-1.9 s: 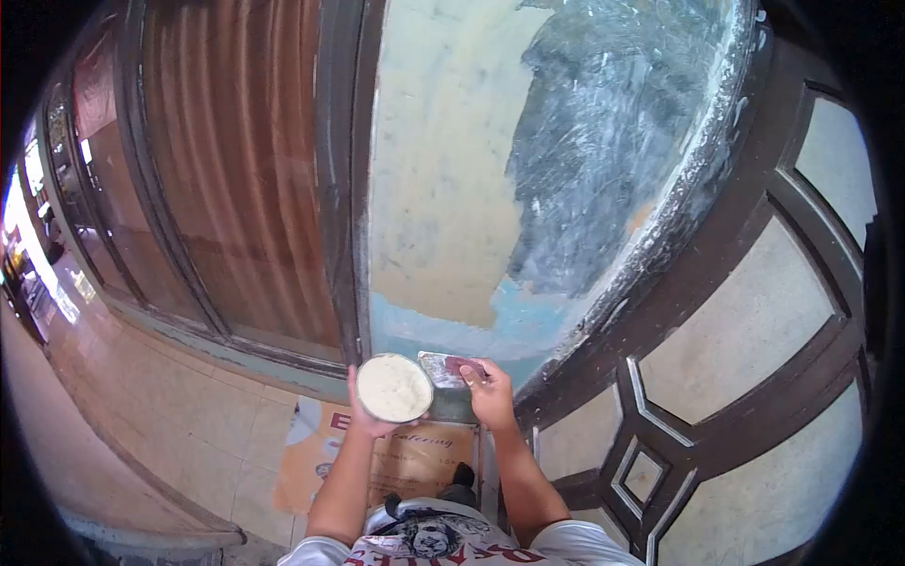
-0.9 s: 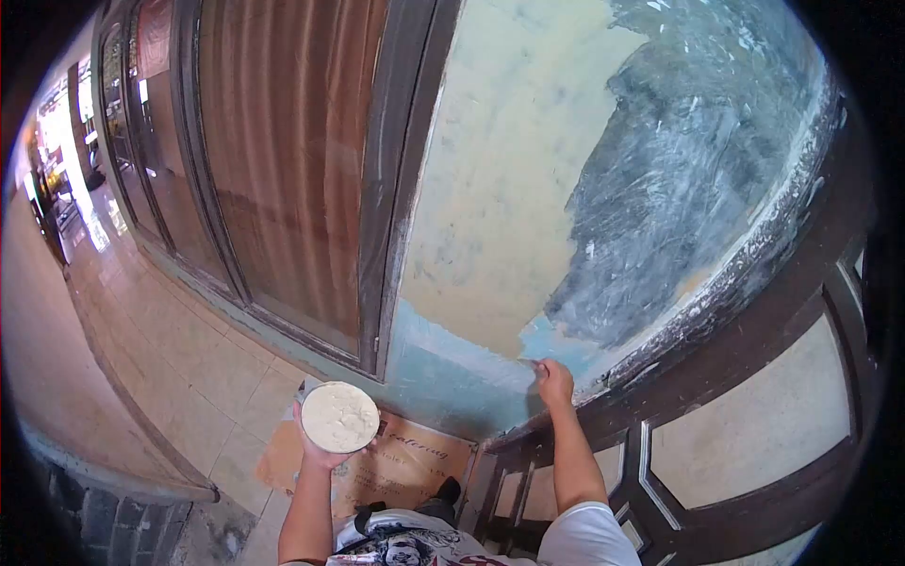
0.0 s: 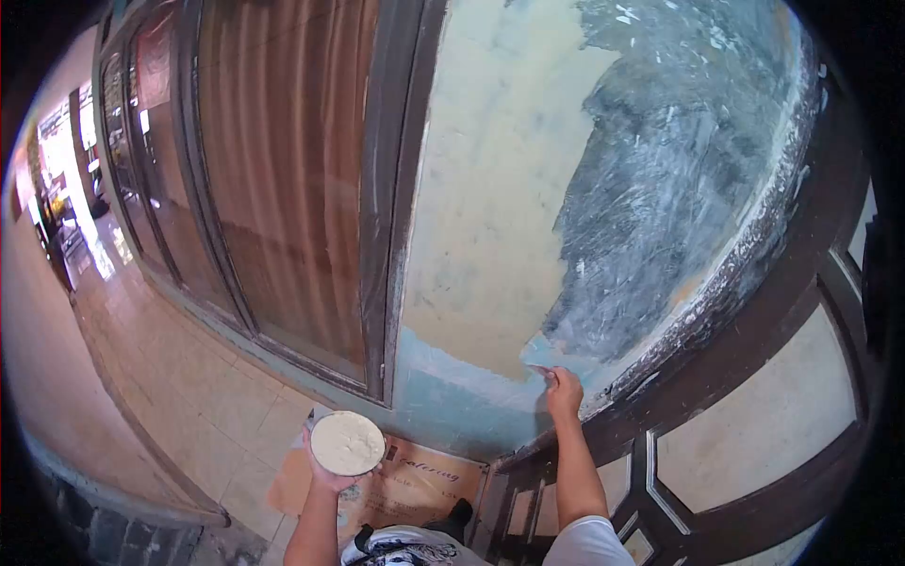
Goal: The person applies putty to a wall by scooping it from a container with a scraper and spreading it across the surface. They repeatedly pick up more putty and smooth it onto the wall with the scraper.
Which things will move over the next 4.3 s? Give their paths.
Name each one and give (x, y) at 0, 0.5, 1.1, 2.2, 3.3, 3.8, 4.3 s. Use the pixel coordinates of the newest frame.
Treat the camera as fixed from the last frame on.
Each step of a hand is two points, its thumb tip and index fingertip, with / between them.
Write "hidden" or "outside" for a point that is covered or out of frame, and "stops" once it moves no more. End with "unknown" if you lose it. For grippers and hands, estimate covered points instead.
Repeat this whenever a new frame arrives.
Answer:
round container of cream putty: (346, 443) (367, 432) (347, 427) (346, 428) (346, 428) (337, 424) (352, 422)
flat red putty scraper: (542, 371) (522, 397) (530, 386) (531, 399) (526, 396) (540, 369) (563, 342)
left hand: (302, 425)/(354, 417) (319, 402)/(378, 398) (293, 407)/(358, 391) (297, 406)/(358, 394) (298, 405)/(359, 397) (288, 402)/(350, 392) (301, 397)/(365, 391)
right hand: (552, 375)/(552, 373) (537, 402)/(533, 397) (545, 388)/(544, 383) (544, 402)/(543, 397) (541, 396)/(539, 390) (551, 376)/(550, 372) (574, 351)/(578, 346)

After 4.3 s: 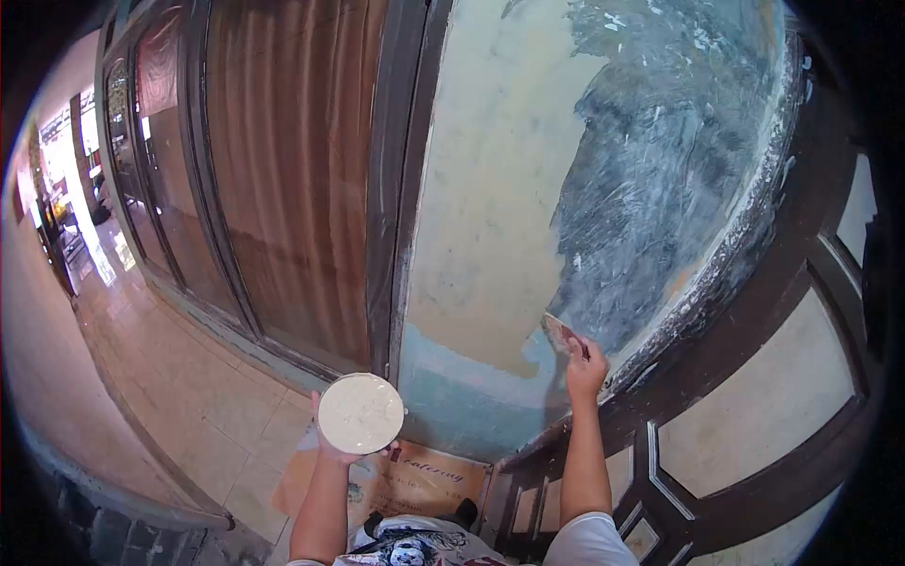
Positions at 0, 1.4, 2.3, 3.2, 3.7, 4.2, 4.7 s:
round container of cream putty: (361, 413) (412, 399) (413, 400) (424, 414) (428, 419) (414, 421) (399, 432)
flat red putty scraper: (563, 334) (473, 405) (468, 404) (475, 404) (486, 395) (572, 384) (551, 382)
left hand: (311, 390)/(373, 382) (362, 360)/(438, 375) (364, 358)/(440, 376) (376, 369)/(450, 388) (381, 374)/(454, 391) (364, 384)/(436, 396) (343, 411)/(409, 400)
right hand: (574, 343)/(577, 338) (491, 429)/(471, 413) (482, 429)/(464, 412) (490, 429)/(473, 411) (506, 419)/(499, 401) (584, 390)/(584, 381) (560, 382)/(560, 381)

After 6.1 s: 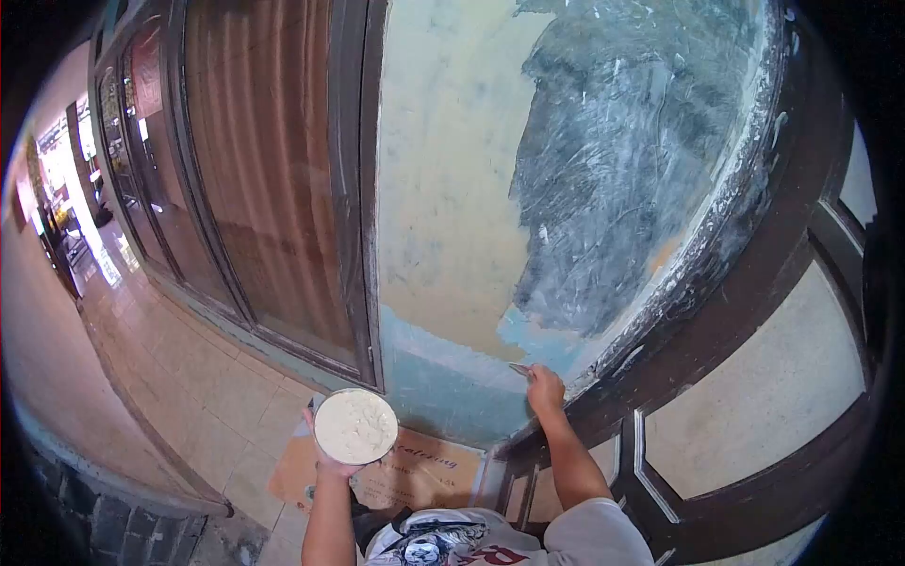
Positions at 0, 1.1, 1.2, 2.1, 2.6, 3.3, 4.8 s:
round container of cream putty: (355, 426) (358, 425) (356, 427) (363, 426) (366, 418) (433, 368) (402, 402)
flat red putty scraper: (522, 369) (523, 362) (534, 345) (526, 374) (540, 347) (518, 351) (548, 364)
left hand: (301, 408)/(360, 394) (303, 409)/(361, 395) (304, 408)/(365, 397) (308, 406)/(368, 395) (311, 400)/(370, 385) (363, 333)/(457, 333) (339, 379)/(411, 366)
right hand: (532, 373)/(532, 371) (528, 370)/(529, 365) (545, 352)/(544, 346) (535, 379)/(535, 375) (549, 356)/(546, 350) (540, 382)/(516, 368) (561, 368)/(557, 360)

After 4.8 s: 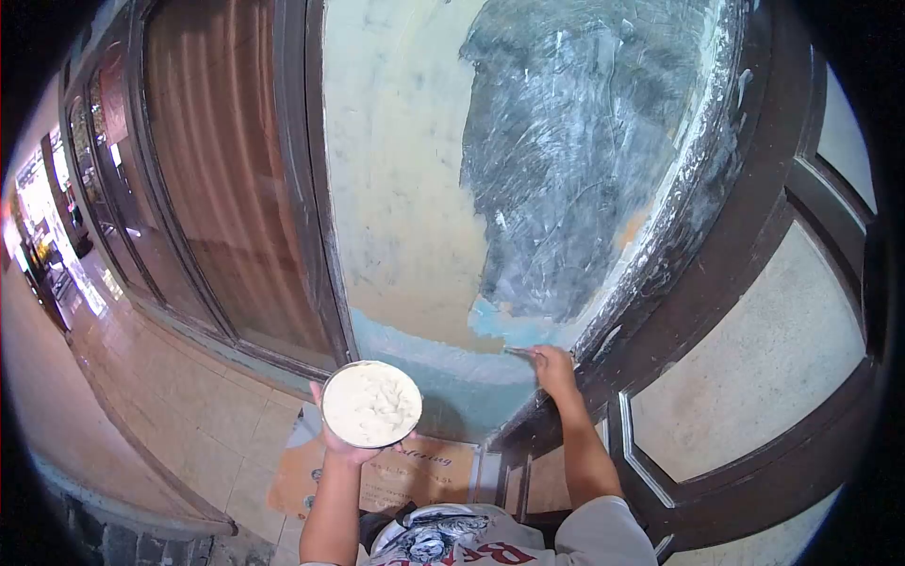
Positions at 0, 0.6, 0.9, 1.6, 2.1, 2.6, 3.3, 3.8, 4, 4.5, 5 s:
round container of cream putty: (372, 403) (351, 411) (357, 410) (356, 412) (353, 408) (363, 405) (381, 398) (395, 361) (393, 361) (395, 365) (388, 386)
flat red putty scraper: (523, 352) (513, 352) (508, 357) (507, 359) (515, 334) (519, 357) (517, 324) (473, 358) (475, 354) (460, 361) (522, 321)
left hand: (307, 385)/(377, 366) (290, 396)/(359, 376) (296, 395)/(363, 376) (296, 396)/(362, 377) (294, 395)/(361, 376) (299, 390)/(370, 371) (316, 378)/(392, 364) (321, 331)/(415, 322) (325, 329)/(419, 325) (328, 333)/(416, 326) (321, 358)/(404, 349)
right hand: (537, 356)/(532, 348) (523, 356)/(521, 352) (522, 360)/(521, 356) (522, 361)/(518, 355) (527, 344)/(526, 338) (530, 364)/(529, 359) (534, 335)/(530, 327) (499, 389)/(476, 377) (496, 386)/(473, 373) (484, 394)/(465, 380) (544, 347)/(534, 334)

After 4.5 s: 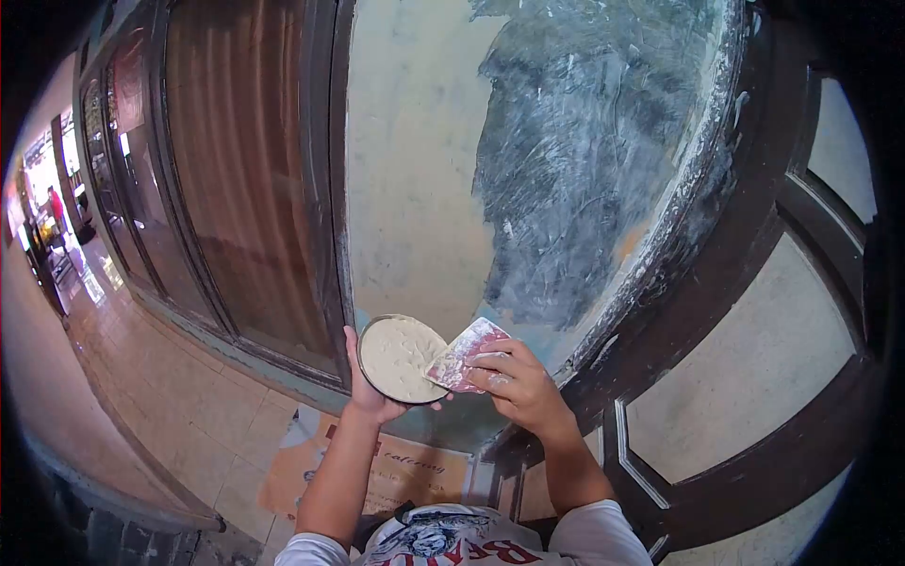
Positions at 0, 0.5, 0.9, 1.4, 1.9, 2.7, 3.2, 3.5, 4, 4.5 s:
round container of cream putty: (404, 359) (395, 381) (363, 398) (356, 404) (362, 409) (365, 399) stops
flat red putty scraper: (468, 357) (526, 323) (524, 365) (533, 351) (517, 372) (524, 351) (538, 353) (538, 345) (523, 373) (527, 367)
left hand: (341, 325)/(426, 323) (331, 350)/(413, 346) (302, 377)/(376, 368) (296, 384)/(366, 371) (302, 389)/(370, 378) (304, 378)/(375, 368) stops
right hand: (489, 389)/(472, 374) (546, 348)/(538, 335) (532, 366)/(533, 362) (540, 354)/(539, 351) (529, 372)/(528, 370) (533, 362)/(529, 357) (548, 360)/(549, 354) (546, 355)/(544, 352) (540, 379)/(538, 377) (540, 374)/(538, 371)

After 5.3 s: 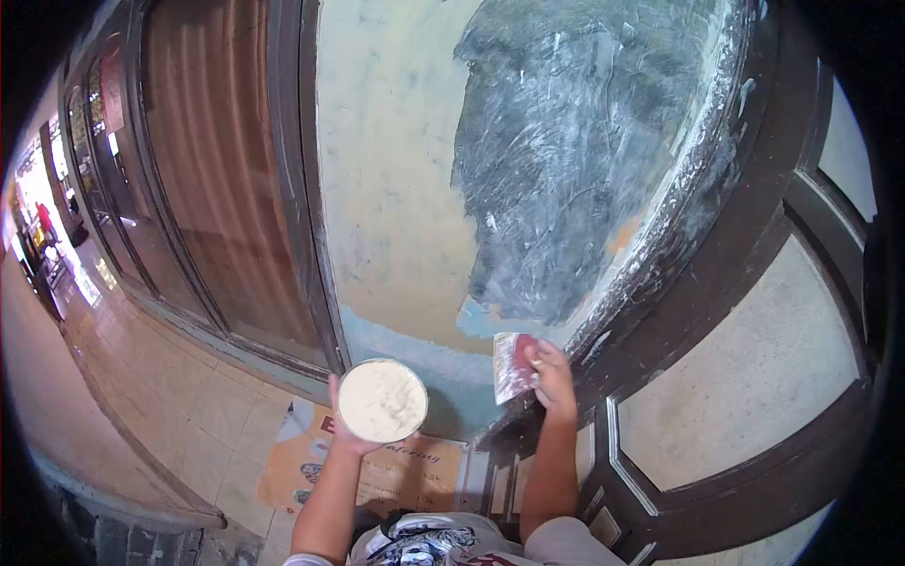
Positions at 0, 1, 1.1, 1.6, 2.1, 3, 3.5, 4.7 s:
round container of cream putty: (382, 400) (357, 389) (355, 390) (332, 386) (322, 389) (332, 389) (340, 386) hidden
flat red putty scraper: (515, 366) (439, 372) (424, 378) (396, 375) (393, 377) (403, 356) (407, 350) (467, 334)
left hand: (327, 374)/(394, 368) (310, 359)/(373, 360) (308, 360)/(372, 361) (282, 352)/(349, 355) (273, 349)/(342, 361) (285, 345)/(353, 361) (293, 343)/(359, 358) unknown
right hand: (527, 348)/(520, 342) (451, 380)/(457, 371) (438, 389)/(439, 382) (421, 398)/(407, 383) (405, 409)/(385, 394) (403, 400)/(391, 388) (412, 394)/(395, 381) (481, 338)/(480, 331)

